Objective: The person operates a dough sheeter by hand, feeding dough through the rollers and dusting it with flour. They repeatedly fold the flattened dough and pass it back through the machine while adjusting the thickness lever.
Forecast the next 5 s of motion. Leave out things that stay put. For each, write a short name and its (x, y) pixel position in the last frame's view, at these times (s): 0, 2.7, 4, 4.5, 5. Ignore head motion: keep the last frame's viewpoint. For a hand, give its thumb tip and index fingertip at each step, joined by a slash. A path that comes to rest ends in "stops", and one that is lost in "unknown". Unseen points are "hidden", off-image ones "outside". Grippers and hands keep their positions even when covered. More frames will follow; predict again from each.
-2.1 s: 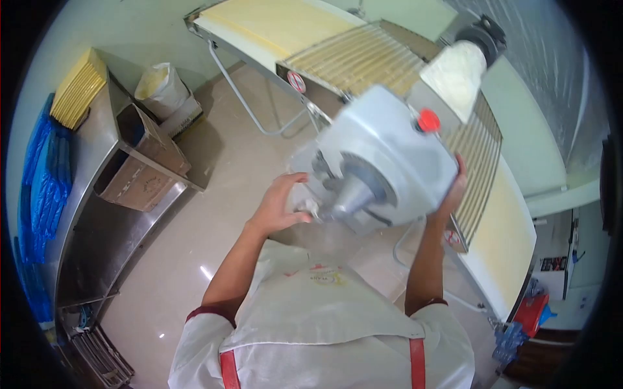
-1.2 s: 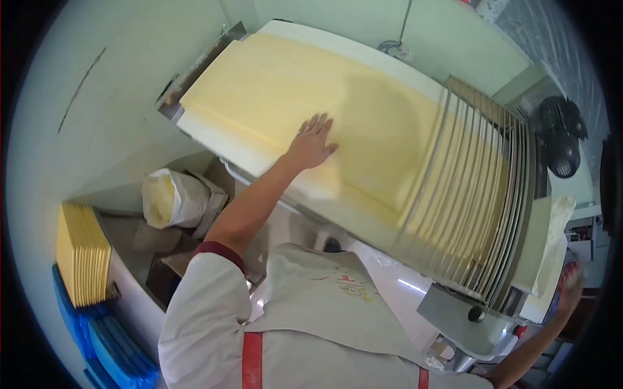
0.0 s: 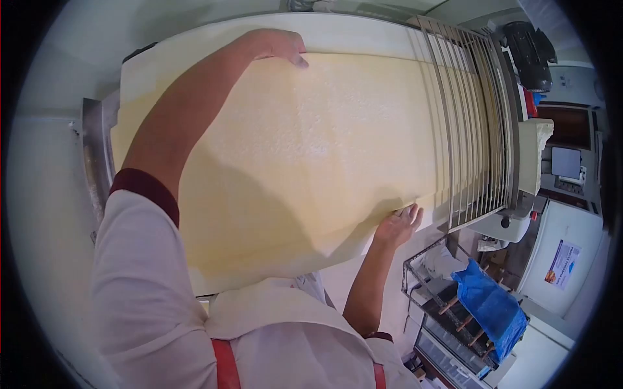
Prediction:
pale yellow dough sheet: (307, 156) (376, 155) (452, 144) (530, 154) (530, 154)
left hand: (305, 69)/(303, 66) (346, 68)/(340, 67) (448, 158)/(453, 137) (428, 179)/(429, 164) (488, 259)/(484, 253)
right hand: (402, 209)/(416, 202) (383, 215)/(399, 201) (439, 211)/(443, 202) (533, 230)/(531, 223) (521, 237)/(524, 233)

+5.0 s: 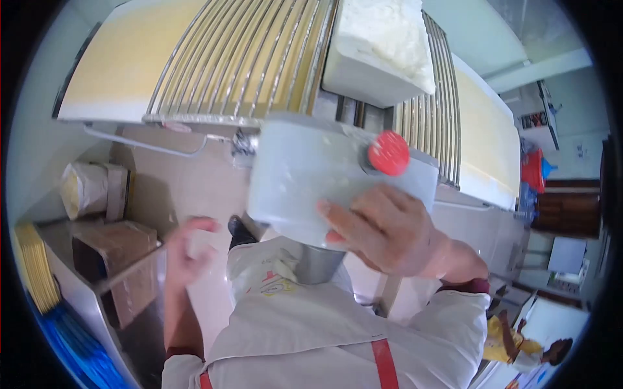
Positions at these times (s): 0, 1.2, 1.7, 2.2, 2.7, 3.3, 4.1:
pale yellow dough sheet: (467, 126) (467, 126) (467, 126) (467, 126) (467, 126) (492, 139) (495, 139)
metal thickness lever: (313, 265) (314, 265) (313, 257) (309, 259) (345, 268) (345, 268) hidden
left hand: (216, 250)/(211, 226) (315, 262)/(295, 262) (314, 261)/(294, 259) (313, 271)/(273, 261) (487, 179)/(480, 174) (468, 153)/(465, 150) (473, 157)/(470, 154)
right hand: (343, 236)/(336, 208) (229, 205)/(227, 162) (289, 139)/(270, 95) (391, 18)/(365, 13) (517, 123)/(518, 124) (508, 126)/(504, 121) (525, 175)/(523, 172)

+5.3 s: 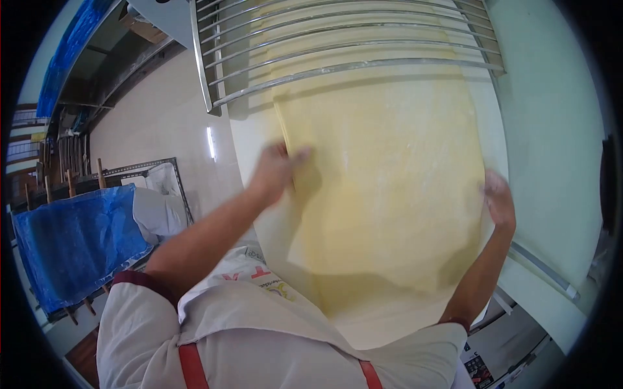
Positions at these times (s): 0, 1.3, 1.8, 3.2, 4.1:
pale yellow dough sheet: (382, 160) (383, 164) (381, 135) (364, 49) (315, 2)
left hand: (310, 149)/(312, 148) (312, 161)/(313, 160) (307, 150)/(308, 150) (272, 100)/(275, 97) (135, 88)/(141, 86)
right hand: (480, 179)/(476, 162) (482, 174)/(478, 155) (479, 167)/(474, 154) (473, 91)/(472, 85) (294, 83)/(302, 55)

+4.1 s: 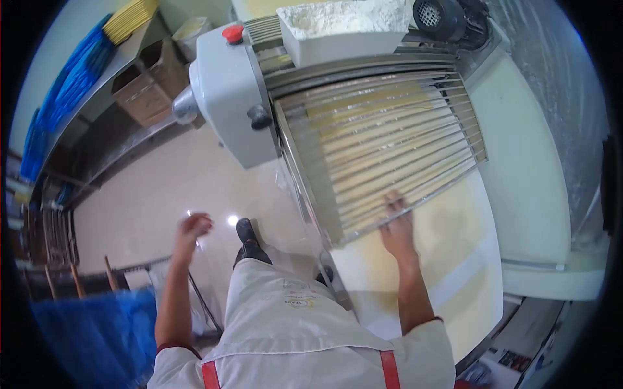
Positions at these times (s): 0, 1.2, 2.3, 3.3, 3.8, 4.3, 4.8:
pale yellow dough sheet: (380, 146) (225, 9) (225, 9) (287, 2) (294, 15) (292, 5) outside
metal thickness lever: (185, 107) (189, 109) (192, 110) (182, 130) stops
left hand: (205, 218)/(207, 214) (177, 120)/(187, 114) (178, 123)/(187, 107) (271, 5)/outside outside outside outside
right hand: (380, 221)/(385, 201) (294, 101)/(285, 94) (285, 78)/(288, 80) outside outside outside (259, 9)/(263, 11)

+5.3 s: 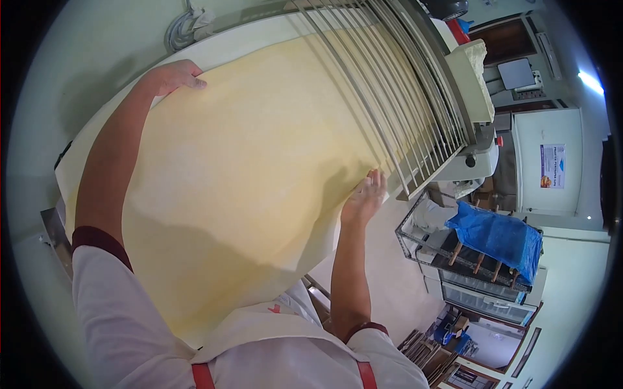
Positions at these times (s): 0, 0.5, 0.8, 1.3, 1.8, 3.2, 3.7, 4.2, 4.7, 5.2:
pale yellow dough sheet: (258, 160) (262, 152) (268, 145) (284, 143) (284, 146) (271, 154) (260, 152) (266, 147) (273, 141) (298, 132)
left hand: (204, 88)/(206, 89) (238, 54)/(239, 58) (230, 67)/(229, 68) (223, 63)/(222, 59) (234, 69)/(231, 72) (234, 69)/(232, 70) (247, 65)/(243, 67) unknown
right hand: (356, 186)/(370, 174) (353, 191)/(356, 181) (338, 200)/(342, 187) (342, 208)/(342, 200) (323, 204)/(329, 193) (323, 214)/(325, 202) (340, 205)/(351, 191) unknown

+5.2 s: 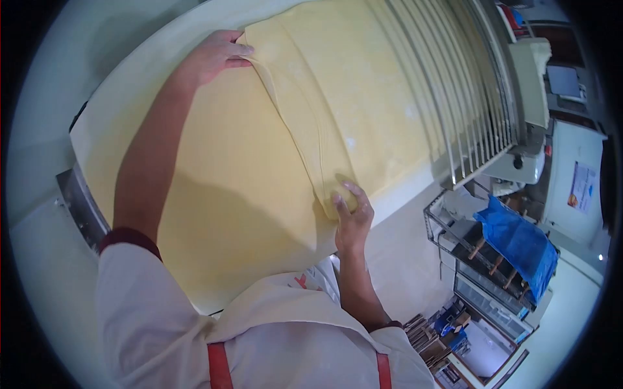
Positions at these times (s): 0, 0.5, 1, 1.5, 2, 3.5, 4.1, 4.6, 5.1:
pale yellow dough sheet: (355, 97) (384, 88) (438, 77) (461, 67) (522, 63) stops
metal thickness lever: hidden hidden hidden hidden hidden (522, 185) (534, 173) hidden hidden
left hand: (254, 44)/(256, 42) (280, 26)/(280, 24) outside (456, 146)/(462, 129) (438, 193)/(430, 187) (516, 187)/(506, 188) (544, 164)/(539, 161) (535, 169)/(527, 170) (536, 170)/(531, 173)
right hand: (337, 197)/(345, 184) (372, 193)/(376, 186) (424, 178)/(424, 173) (522, 155)/(522, 149) (541, 170)/(544, 163) (541, 170)/(536, 164) (554, 90)/(552, 93) (519, 35)/(516, 31) (513, 51)/(509, 48)

